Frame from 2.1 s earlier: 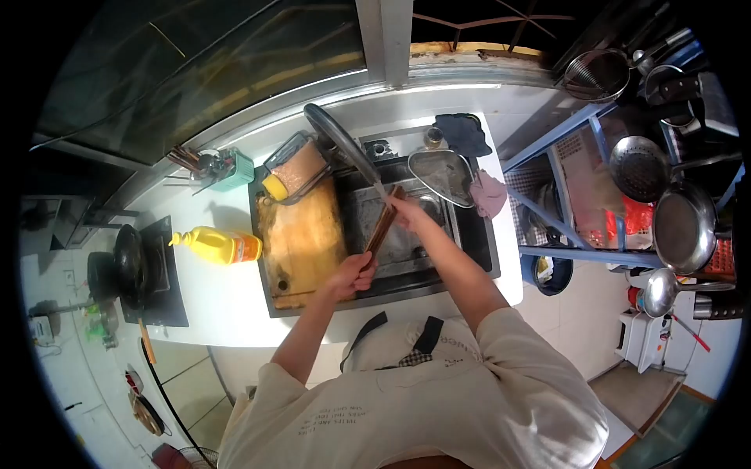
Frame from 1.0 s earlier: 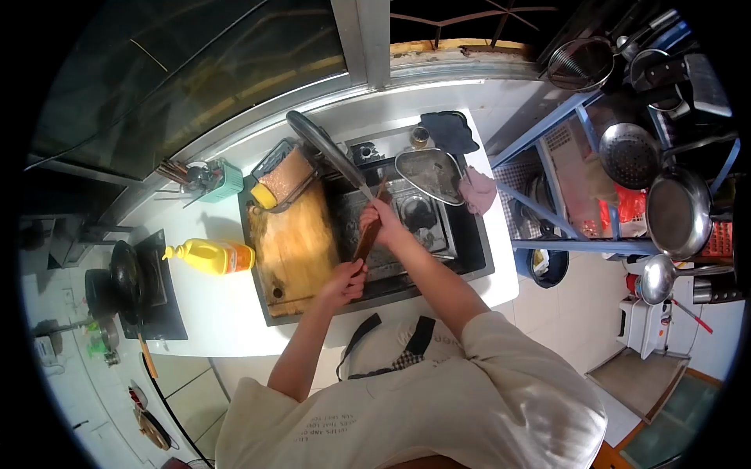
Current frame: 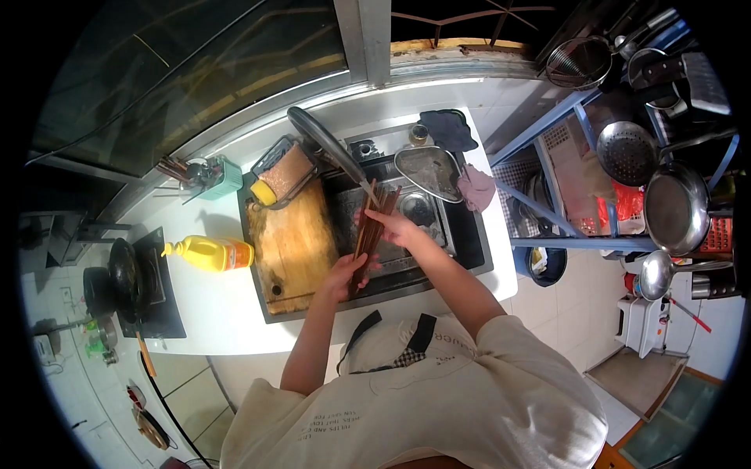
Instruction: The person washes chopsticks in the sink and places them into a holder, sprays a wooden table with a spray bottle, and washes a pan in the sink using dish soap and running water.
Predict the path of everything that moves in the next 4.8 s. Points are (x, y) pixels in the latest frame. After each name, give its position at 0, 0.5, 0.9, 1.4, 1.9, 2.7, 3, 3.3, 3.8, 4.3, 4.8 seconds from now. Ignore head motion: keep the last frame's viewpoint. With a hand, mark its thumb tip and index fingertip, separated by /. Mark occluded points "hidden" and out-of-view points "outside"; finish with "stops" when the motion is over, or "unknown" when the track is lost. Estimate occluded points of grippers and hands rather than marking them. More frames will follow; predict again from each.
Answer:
bundle of brown wooden chopsticks: (370, 237) (373, 235) (372, 232) (380, 210) (372, 205) (365, 205) (374, 223) (375, 216) (370, 212) (385, 214) (376, 218)
left hand: (364, 252)/(374, 257) (369, 253)/(381, 256) (366, 244)/(378, 253) (370, 238)/(364, 232) (355, 198)/(378, 197) (347, 181)/(355, 195) (360, 197)/(362, 208) (351, 188)/(351, 201) (364, 199)/(370, 210) (376, 187)/(380, 198) (335, 185)/(352, 192)
right hand: (368, 210)/(362, 210) (373, 211)/(359, 209) (370, 201)/(365, 205) (378, 183)/(378, 193) (398, 177)/(390, 183) (393, 215)/(388, 216) (386, 235)/(385, 223) (401, 233)/(398, 223) (391, 237)/(387, 219) (395, 235)/(398, 213) (396, 246)/(391, 224)

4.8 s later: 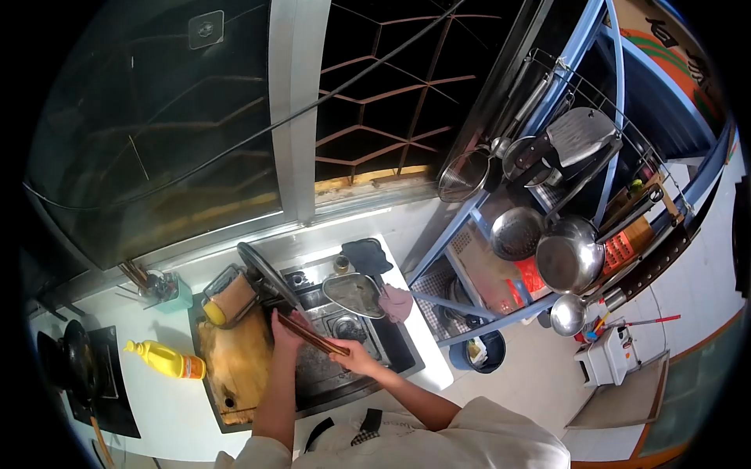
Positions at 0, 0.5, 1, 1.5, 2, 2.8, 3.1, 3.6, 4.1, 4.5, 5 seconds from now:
bundle of brown wooden chopsticks: (312, 335) (311, 339) (309, 338) (298, 327) (318, 337) (328, 338) (320, 338) (323, 333) (310, 324) (303, 331) (305, 340)
left hand: (275, 309)/(290, 315) (270, 314)/(277, 309) (287, 311)/(298, 319) (288, 304)/(291, 313) (279, 296)/(289, 312) (312, 311)/(317, 319) (286, 305)/(299, 314) (283, 306)/(302, 305) (273, 320)/(290, 321) (291, 356)/(283, 362) (298, 356)/(301, 367)
right hand: (332, 357)/(325, 339) (338, 361)/(328, 341) (325, 352)/(318, 339) (317, 351)/(315, 326) (338, 351)/(336, 339) (344, 350)/(342, 341) (348, 349)/(343, 342) (351, 342)/(347, 337) (340, 315)/(337, 312) (310, 305)/(311, 303) (295, 322)/(294, 328)

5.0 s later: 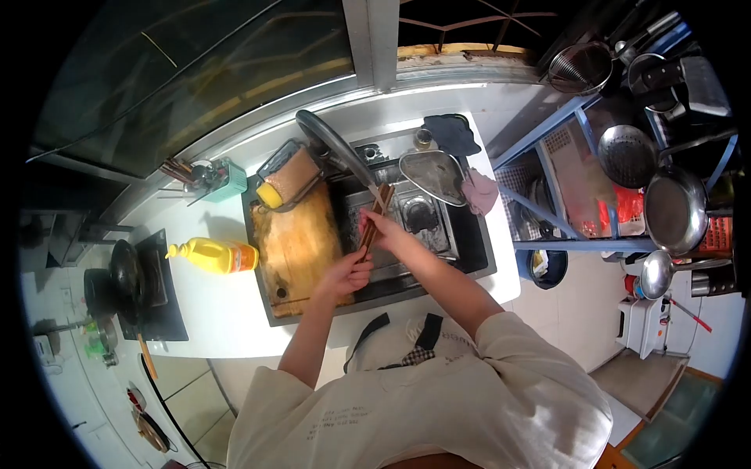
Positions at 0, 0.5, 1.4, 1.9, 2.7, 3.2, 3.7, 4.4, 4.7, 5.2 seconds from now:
bundle of brown wooden chopsticks: (373, 225) (369, 233) (440, 173) (445, 260) (418, 282) (178, 252) (143, 199) (171, 177) (179, 176) (189, 175)
left hand: (363, 245)/(365, 258) (370, 249)/(372, 261) (342, 189)/(371, 189) (315, 148)/(338, 133) (384, 270)/(403, 280) (131, 234)/(153, 252) (112, 187)/(126, 191) (150, 159)/(164, 166) (165, 159)/(176, 166) (178, 173)/(173, 174)
right hand: (364, 204)/(362, 210) (359, 210)/(365, 221) (452, 143)/(452, 154) (428, 260)/(430, 265) (402, 287)/(404, 289) (373, 311)/(366, 278) (394, 280)/(394, 262) (395, 280)/(395, 272) (407, 274)/(401, 279) (417, 279)/(411, 289)

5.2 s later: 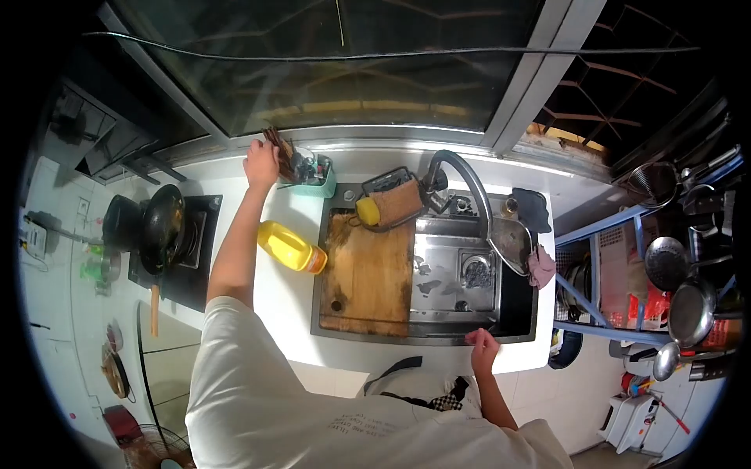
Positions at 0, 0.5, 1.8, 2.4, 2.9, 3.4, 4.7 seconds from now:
yellow dish soap pump bottle: (289, 247) (289, 247) (286, 249) (321, 314) (263, 298) (227, 258) (232, 256)
left hand: (278, 149)/(270, 148) (292, 171)/(286, 162) (361, 428)/(342, 422) (273, 411)/(263, 402) (291, 446)/(281, 444) (290, 464)/(283, 459) outside
right hand: (481, 329)/(471, 337) (518, 318)/(525, 314) (287, 276)/(280, 244) (298, 329)/(295, 319) (235, 322)/(232, 314) (218, 308)/(212, 284) (283, 430)/(277, 428)

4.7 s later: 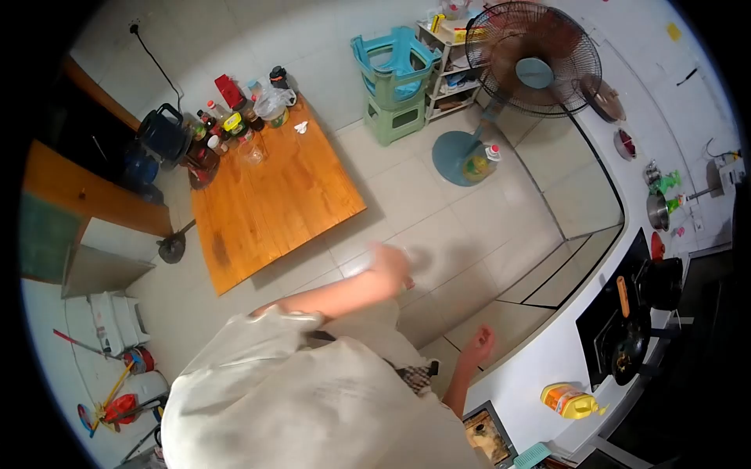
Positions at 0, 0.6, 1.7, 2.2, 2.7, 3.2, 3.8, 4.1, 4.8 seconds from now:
clear glass cup: (252, 150) (252, 150) (238, 207) (227, 214) (208, 299) (216, 414) (221, 444) (212, 445) (207, 454)
crumpled clear plastic bag: (272, 101) (272, 101) (279, 108) (302, 138) (289, 249) (242, 339) (244, 410) (247, 414) (246, 406)
left hand: (403, 286)/(396, 265) (255, 181)/(250, 172) (236, 217)/(239, 214) (228, 224)/(228, 223) (216, 305)/(215, 302) (221, 413)/(220, 413) (221, 444)/(220, 443) (213, 446)/(211, 445) (211, 454)/(209, 452)
right hand: (481, 331)/(486, 325) (384, 291)/(385, 288) (268, 114)/(268, 107) (291, 138)/(291, 133) (267, 246)/(264, 237) (223, 353)/(213, 345) (231, 424)/(227, 421) (226, 426)/(222, 423) (204, 450)/(208, 454)

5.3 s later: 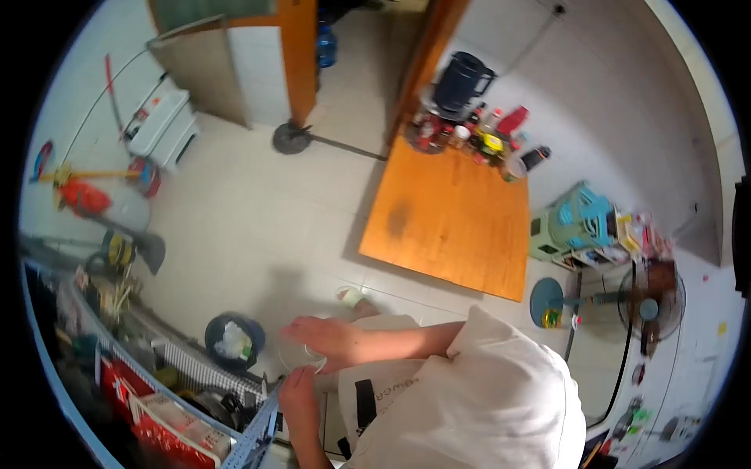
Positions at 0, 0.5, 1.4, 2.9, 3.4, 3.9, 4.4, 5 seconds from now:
clear glass cup: (302, 351) (513, 196) (526, 152) hidden hidden hidden hidden hidden
green spray bottle: (625, 420) (625, 420) (625, 420) (625, 420) (625, 420) (625, 420) (633, 412) (652, 410)
left hand: (312, 381)/(312, 373) (443, 248)/(441, 236) (467, 208)/(464, 202) (685, 387)/(676, 406) (682, 378)/(674, 388) (646, 369)/(645, 370) (647, 376)/(645, 376) (649, 374)/(648, 370)
right hand: (322, 370)/(283, 332) (506, 209)/(520, 190) (525, 163)/(542, 159) (607, 396)/(611, 396) (624, 392)/(626, 393) (628, 417)/(628, 419) (638, 410)/(635, 416) (659, 405)/(660, 407)

